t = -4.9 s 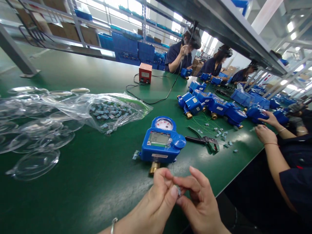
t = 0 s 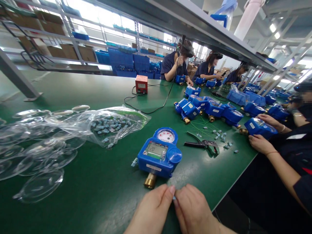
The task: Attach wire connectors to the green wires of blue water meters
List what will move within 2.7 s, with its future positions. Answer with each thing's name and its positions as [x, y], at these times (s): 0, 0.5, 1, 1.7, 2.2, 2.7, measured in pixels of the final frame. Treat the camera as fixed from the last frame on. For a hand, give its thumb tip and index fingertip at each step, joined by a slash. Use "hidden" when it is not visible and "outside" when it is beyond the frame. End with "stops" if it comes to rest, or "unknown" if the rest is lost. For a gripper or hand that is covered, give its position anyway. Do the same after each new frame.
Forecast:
small light-blue wire connector: [174, 198] [172, 193] [171, 191] [169, 187] [167, 185] hidden
left hand: [173, 186]/[174, 203] [171, 184]/[172, 199] [169, 184]/[170, 198] [167, 180]/[170, 193] [166, 177]/[169, 192] [164, 180]/[168, 190]
right hand: [178, 205]/[173, 208] [175, 197]/[169, 197] [174, 190]/[174, 202] [170, 187]/[171, 193] [170, 191]/[166, 194] [168, 186]/[166, 194]

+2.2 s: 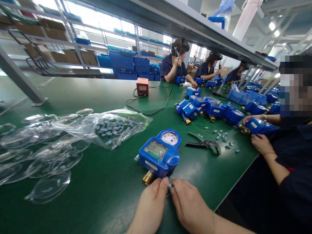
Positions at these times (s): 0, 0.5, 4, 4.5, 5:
blue water meter: [188, 110] [188, 110] [187, 105] [168, 128] [164, 150]
right hand: [173, 191]/[168, 194] [170, 186]/[169, 193] [191, 102]/[195, 99] [159, 147]/[177, 122] [191, 171]/[194, 145]

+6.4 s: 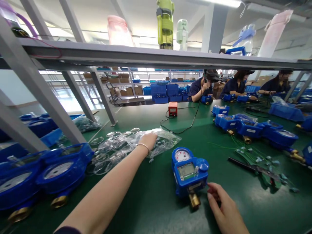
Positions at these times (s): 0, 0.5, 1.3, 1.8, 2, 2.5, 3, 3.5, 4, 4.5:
small light-blue wire connector: hidden hidden hidden [206, 196] [206, 196] hidden hidden hidden [226, 171] [229, 190]
bunch of light-blue connectors with green wires: [152, 144] [147, 173] [136, 190] [132, 190] stops
left hand: [165, 138]/[163, 134] [148, 178]/[149, 179] [130, 204]/[135, 203] outside unknown
right hand: [210, 195]/[207, 187] [214, 204]/[209, 195] [148, 221]/[145, 225] outside/[199, 224] outside [229, 182]/[226, 182] [221, 176]/[218, 178] [214, 179]/[210, 180] [214, 181]/[208, 169] [224, 193]/[221, 184]

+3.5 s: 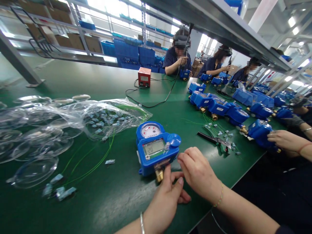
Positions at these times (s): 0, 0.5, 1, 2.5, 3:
small light-blue wire connector: hidden [197, 152] [197, 171] [187, 187] [185, 188]
left hand: [183, 177]/[174, 162] [179, 178]/[183, 188] unknown
right hand: [183, 161]/[178, 161] [182, 163]/[177, 151] [191, 173]/[188, 164] [191, 189]/[190, 184] [188, 199]/[196, 180]

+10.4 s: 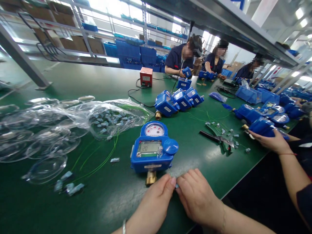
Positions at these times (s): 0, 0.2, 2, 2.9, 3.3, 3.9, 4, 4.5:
blue water meter: [153, 149] [153, 149] [153, 149] [153, 149] [153, 149] [154, 152] [151, 149] [144, 144]
right hand: [179, 189]/[177, 190] [177, 184]/[178, 193] [178, 185]/[177, 186] [175, 182]/[175, 183] [171, 169]/[174, 180] [158, 169]/[160, 151] [155, 165]/[156, 148] [149, 156]/[151, 130]

